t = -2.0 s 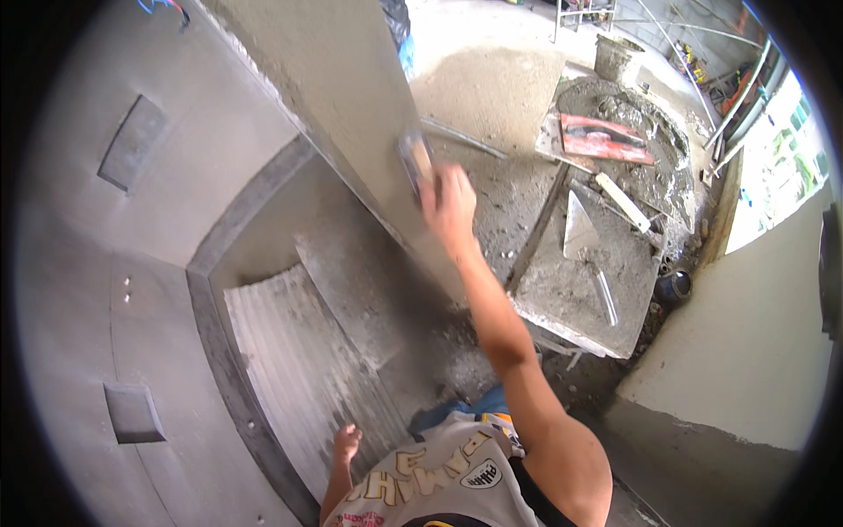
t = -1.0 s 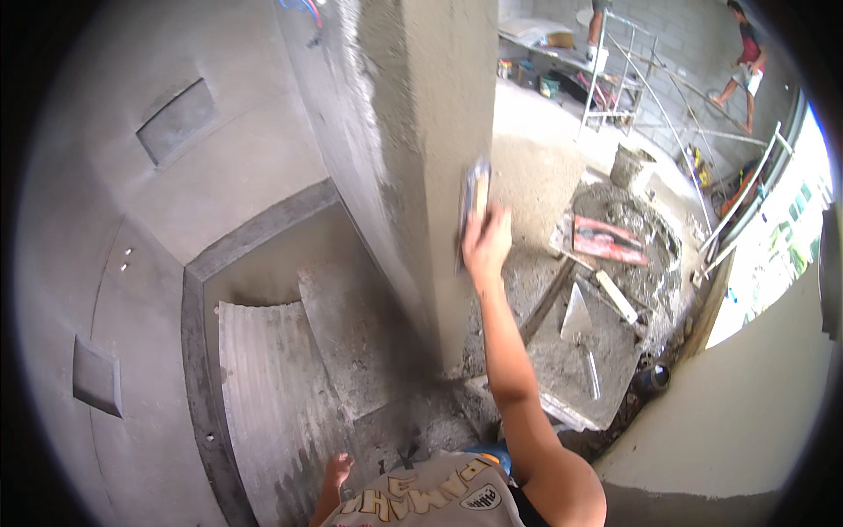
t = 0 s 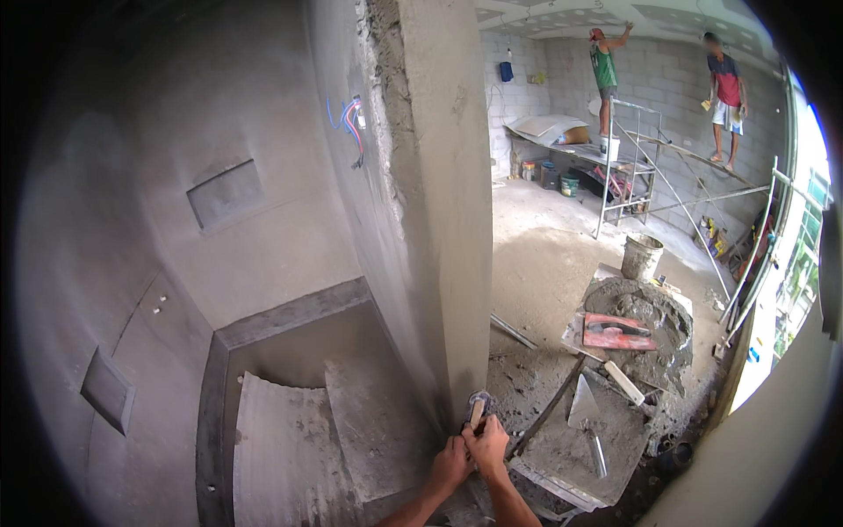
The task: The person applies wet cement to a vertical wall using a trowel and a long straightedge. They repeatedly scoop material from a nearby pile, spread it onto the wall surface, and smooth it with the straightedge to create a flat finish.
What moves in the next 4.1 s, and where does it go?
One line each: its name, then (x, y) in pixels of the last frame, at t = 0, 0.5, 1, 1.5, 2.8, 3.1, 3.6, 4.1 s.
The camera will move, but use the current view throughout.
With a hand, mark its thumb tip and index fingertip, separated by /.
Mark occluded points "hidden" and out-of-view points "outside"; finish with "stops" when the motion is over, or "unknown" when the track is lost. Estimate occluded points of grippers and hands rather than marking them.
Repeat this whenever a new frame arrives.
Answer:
long finishing trowel with wooden handle: (477, 414) (511, 403) (572, 406) (635, 402) (465, 318) (468, 289) (492, 255) (456, 197)
pointed trowel with metal handle: (586, 419) (586, 419) hidden hidden (338, 511) outside (364, 498) (376, 480)
left hand: (475, 451)/(463, 442) (506, 427)/(493, 416) (578, 423)/(563, 421) (624, 431)/(615, 425) outside outside outside (391, 520)/(372, 510)
right hand: (469, 424)/(482, 424) (544, 417)/(556, 415) (587, 439)/(591, 430) (621, 432)/(633, 421) (463, 341)/(474, 332) (468, 313)/(482, 303) (490, 276)/(507, 266) (456, 214)/(475, 184)

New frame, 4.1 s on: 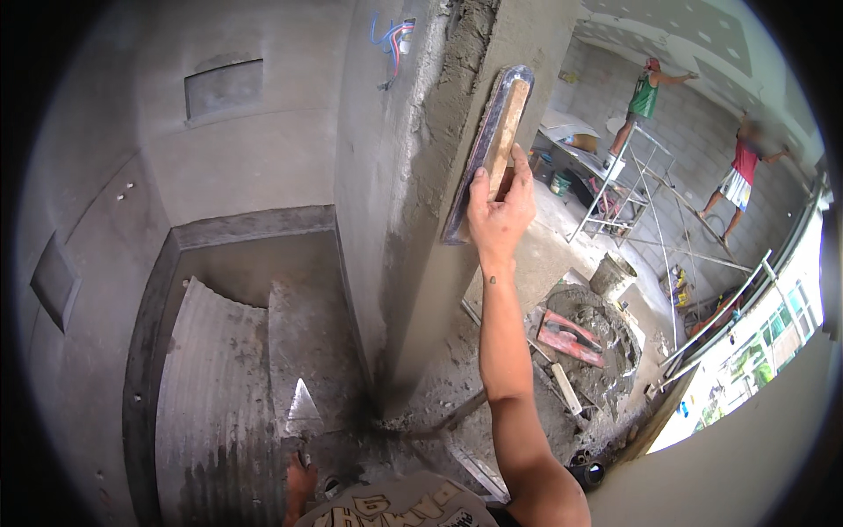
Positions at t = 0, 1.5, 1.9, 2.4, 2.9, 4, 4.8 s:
long finishing trowel with wooden handle: (491, 152) (550, 395) (572, 410) (538, 359) (481, 169) (479, 150) (479, 146)
pointed trowel with metal handle: (303, 419) hidden (522, 380) (428, 413) (329, 411) (332, 420) (336, 423)
left hand: (312, 466)/(294, 450) (494, 435)/(497, 429) (489, 428)/(490, 411) (412, 446)/(410, 429) (326, 455)/(316, 437) (329, 465)/(318, 449) (331, 466)/(320, 449)
right hand: (484, 169)/(516, 147) (537, 400)/(551, 394) (569, 433)/(580, 421) (532, 381)/(542, 372) (470, 193)/(499, 163) (468, 169)/(493, 140) (465, 168)/(492, 139)

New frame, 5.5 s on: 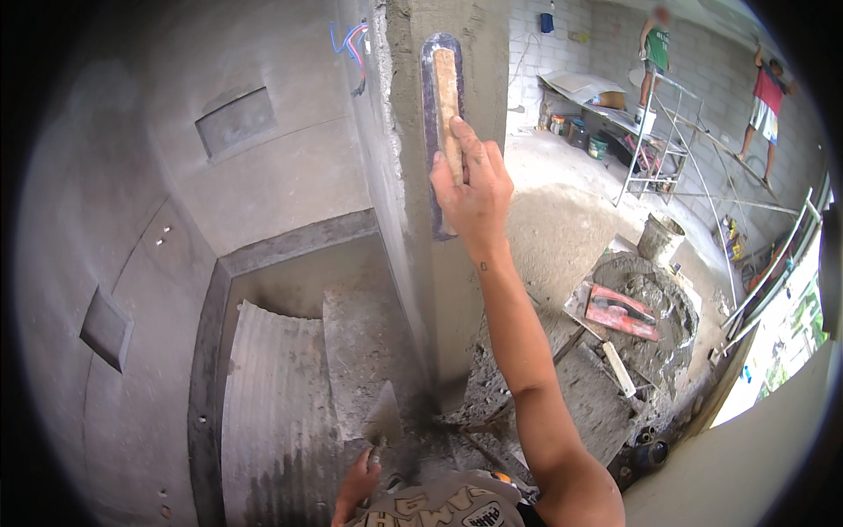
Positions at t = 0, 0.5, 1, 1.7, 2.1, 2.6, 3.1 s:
pointed trowel with metal handle: (383, 423) (386, 421) (388, 419) (409, 357) (426, 329) (416, 318) (412, 316)
right hand: (443, 161)/(457, 120) (442, 160)/(455, 118) (440, 161)/(451, 116) (448, 166)/(454, 119) (445, 167)/(459, 133) (441, 169)/(456, 127) (435, 168)/(454, 138)

